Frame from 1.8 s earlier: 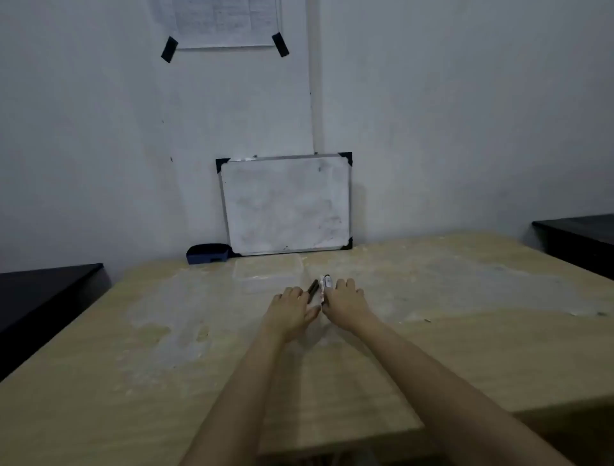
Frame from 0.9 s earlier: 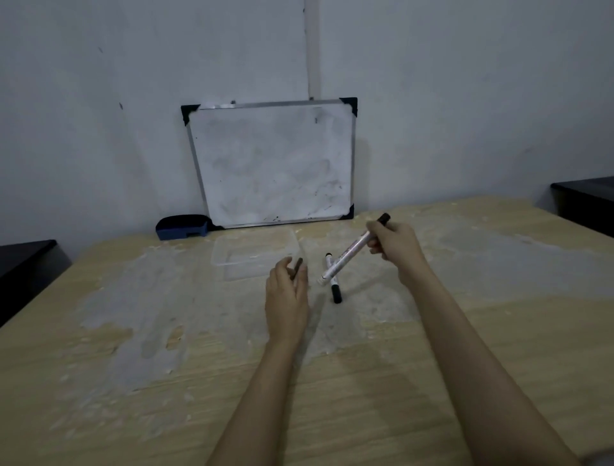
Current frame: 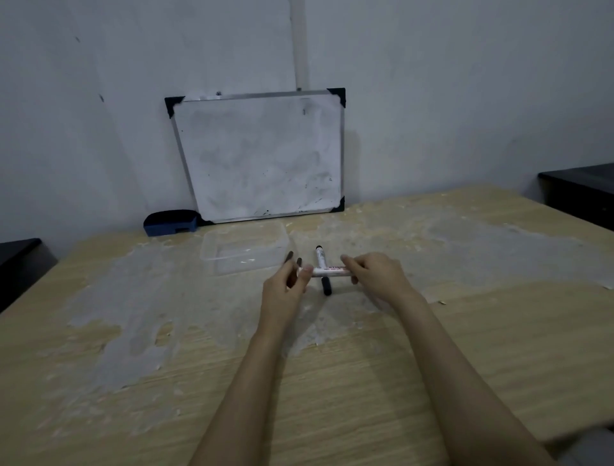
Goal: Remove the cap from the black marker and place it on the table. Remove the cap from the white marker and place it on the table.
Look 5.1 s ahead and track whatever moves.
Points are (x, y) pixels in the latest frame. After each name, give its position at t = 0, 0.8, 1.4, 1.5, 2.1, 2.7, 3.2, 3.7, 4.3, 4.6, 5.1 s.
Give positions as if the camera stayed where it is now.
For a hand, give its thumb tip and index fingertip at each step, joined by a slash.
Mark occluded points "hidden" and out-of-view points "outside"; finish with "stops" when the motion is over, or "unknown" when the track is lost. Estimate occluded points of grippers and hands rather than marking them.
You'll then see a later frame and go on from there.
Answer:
white marker with red print and black cap: (334, 272) (325, 278) (351, 264) (341, 268) (335, 255) (315, 251) (324, 240) (340, 253) (341, 257) (349, 257) (348, 257)
white marker end plug: (301, 272) (264, 273) (240, 274) (247, 267) (254, 277) (261, 287) (261, 287) (261, 287) hidden hidden hidden
dark gray ink cartridge: hidden hidden hidden hidden hidden hidden (265, 274) (228, 225) (258, 257) stops
left hand: (309, 263)/(304, 283) (292, 258)/(299, 282) (215, 271)/(229, 288) (222, 261)/(235, 280) (262, 254)/(244, 253) (286, 274)/(306, 277) (283, 273)/(295, 275) (229, 233)/(226, 236) (302, 269)/(283, 262) (284, 262)/(279, 257) (283, 266)/(280, 261)
right hand: (342, 254)/(352, 282) (340, 258)/(349, 291) (370, 246)/(370, 275) (358, 250)/(361, 279) (346, 261)/(345, 255) (332, 247)/(320, 251) (347, 246)/(331, 240) (349, 270)/(348, 258) (348, 274)/(345, 262) (357, 266)/(348, 257) (354, 263)/(345, 255)

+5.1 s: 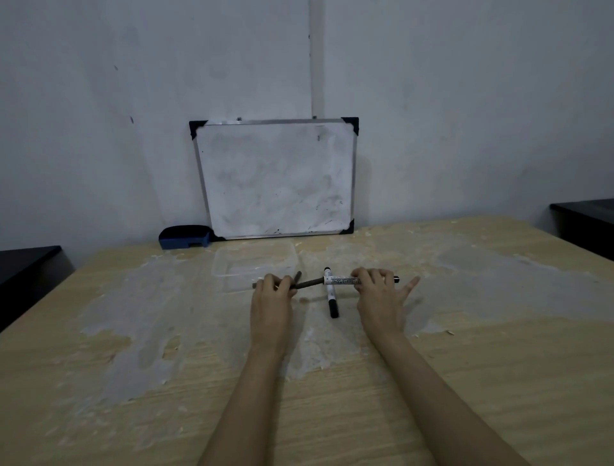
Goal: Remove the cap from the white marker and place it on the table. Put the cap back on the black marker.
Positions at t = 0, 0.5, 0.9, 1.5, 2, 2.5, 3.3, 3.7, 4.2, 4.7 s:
white marker with red print and black cap: (356, 281) (350, 269) (356, 262) (345, 280) (334, 284) (307, 301) (298, 304) stops
white marker end plug: hidden hidden hidden (296, 284) (303, 289) (289, 284) (286, 285) (286, 285) (285, 278) (286, 283)
black ink cartridge: (308, 283) (327, 245) (343, 241) hidden hidden hidden hidden hidden hidden hidden
left hand: (291, 287)/(289, 281) (296, 281)/(281, 265) (272, 296)/(264, 293) (297, 287)/(295, 275) (305, 291)/(306, 278) (281, 278)/(290, 273) (283, 280)/(290, 278) (284, 283)/(293, 279) (269, 272)/(294, 272) (284, 276)/(291, 280)
right hand: (362, 287)/(353, 278) (351, 278)/(356, 272) (355, 281)/(362, 268) (357, 296)/(350, 281) (352, 293)/(341, 280) (305, 306)/(310, 297) (295, 310)/(295, 308) (294, 310)/(294, 308) (291, 306)/(292, 303) (295, 307)/(293, 303)

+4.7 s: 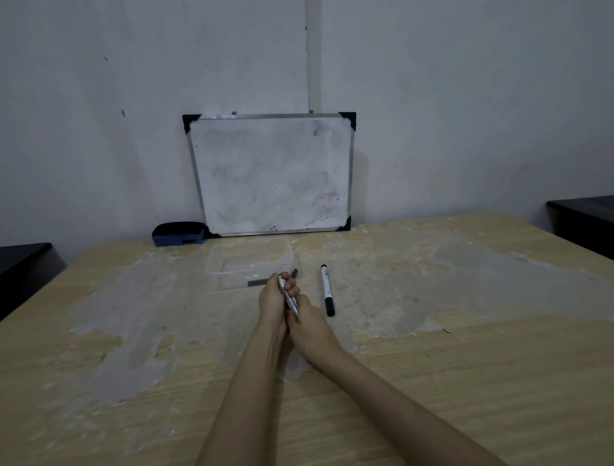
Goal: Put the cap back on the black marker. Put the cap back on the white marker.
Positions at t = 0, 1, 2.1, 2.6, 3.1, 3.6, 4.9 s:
white marker with red print and black cap: (291, 302) (304, 308) (304, 300) stops
white marker with black ends: (327, 290) (327, 290) (324, 283) (338, 294) (328, 289) (348, 275) (314, 249)
white marker end plug: (281, 281) hidden (304, 271) stops
black marker end plug: (323, 266) (323, 266) hidden hidden hidden (267, 294) (276, 301)
left hand: (279, 274)/(287, 278) (287, 291)/(293, 292) (303, 280)/(302, 273) (322, 288)/(314, 294) (299, 273)/(308, 293) (268, 294)/(261, 291) (308, 282)/(317, 277)
right hand: (290, 306)/(288, 301) (302, 286)/(300, 295) (335, 287)/(328, 282) (333, 293)/(347, 310) (338, 296)/(344, 305) (338, 277)/(352, 276) (319, 233)/(327, 211)

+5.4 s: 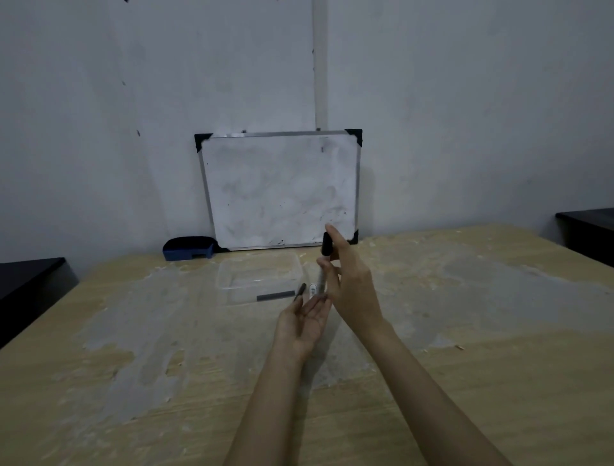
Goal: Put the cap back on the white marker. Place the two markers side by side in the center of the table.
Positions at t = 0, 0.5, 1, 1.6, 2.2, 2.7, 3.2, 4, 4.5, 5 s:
white marker with black ends: (324, 266) (316, 276) (361, 276) (361, 294) (356, 293) (357, 294) (366, 288) (352, 284) (352, 275) (349, 297)
black marker end plug: (285, 316) (285, 316) (285, 316) (285, 316) (285, 316) hidden hidden hidden (289, 316) (301, 302)
dark gray ink cartridge: hidden (298, 315) (317, 300) (271, 260) (273, 295) stops
black ink cartridge: (300, 292) (300, 292) (300, 292) (300, 292) (300, 292) (304, 289) (312, 294) (324, 269) (334, 254) hidden
left hand: (309, 296)/(327, 287) (288, 288)/(316, 288) (312, 296)/(318, 297) (257, 263)/(253, 262) (271, 269)/(261, 273) (290, 299)/(284, 300) (291, 301)/(290, 298) (320, 301)/(294, 271) (287, 318)/(280, 312) (301, 310)/(299, 306)
right hand: (320, 259)/(326, 224) (317, 257)/(330, 229) (373, 266)/(389, 260) (370, 288)/(386, 282) (365, 286)/(382, 286) (366, 285)/(382, 285) (376, 278)/(398, 284) (358, 279)/(366, 279) (365, 275)/(360, 281) (361, 283)/(367, 281)

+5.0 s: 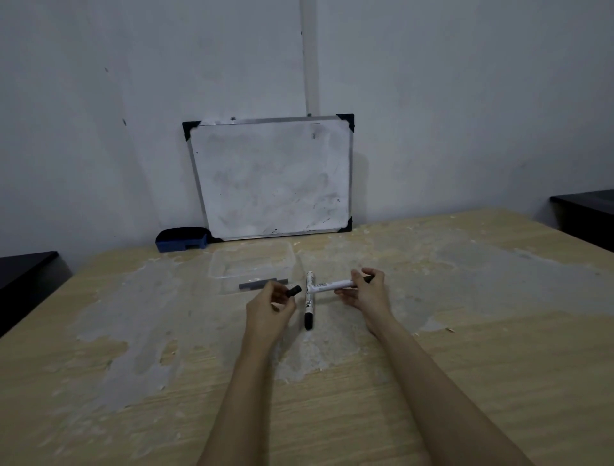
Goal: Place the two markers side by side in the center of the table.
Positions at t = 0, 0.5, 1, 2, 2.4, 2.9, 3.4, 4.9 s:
white marker with black ends: (342, 283) (338, 284) (338, 285) (313, 284) (310, 302) (310, 302) (312, 301) (307, 305)
black marker end plug: (294, 290) (298, 293) (300, 292) (279, 281) (283, 275) (282, 281) (284, 280) (292, 273)
left hand: (293, 297)/(291, 293) (297, 301)/(295, 296) (296, 299)/(294, 298) (275, 277)/(281, 278) (282, 271)/(294, 268) (274, 273)/(287, 277) (284, 272)/(289, 276) (292, 269)/(297, 277)
right hand: (353, 270)/(359, 268) (350, 269)/(356, 267) (350, 269)/(355, 267) (329, 281)/(327, 287) (314, 311)/(312, 317) (316, 309)/(307, 312) (314, 311)/(321, 311) (303, 313)/(307, 318)

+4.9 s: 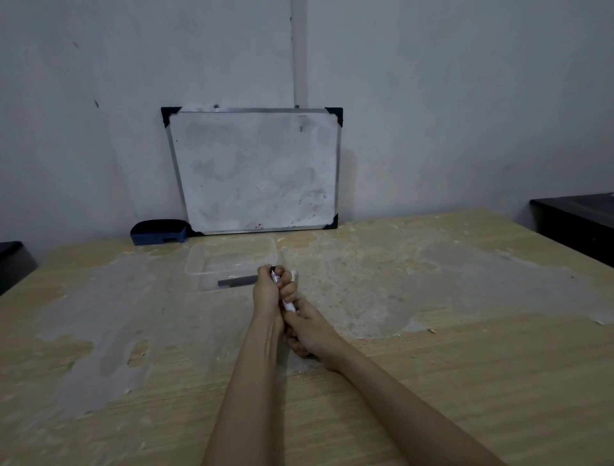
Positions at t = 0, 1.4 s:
white marker with black ends: (288, 304) (302, 297)
black marker end plug: (273, 270) (287, 262)
left hand: (274, 266)/(278, 275) (241, 265)/(277, 268)
right hand: (283, 311)/(287, 318) (298, 290)/(295, 306)

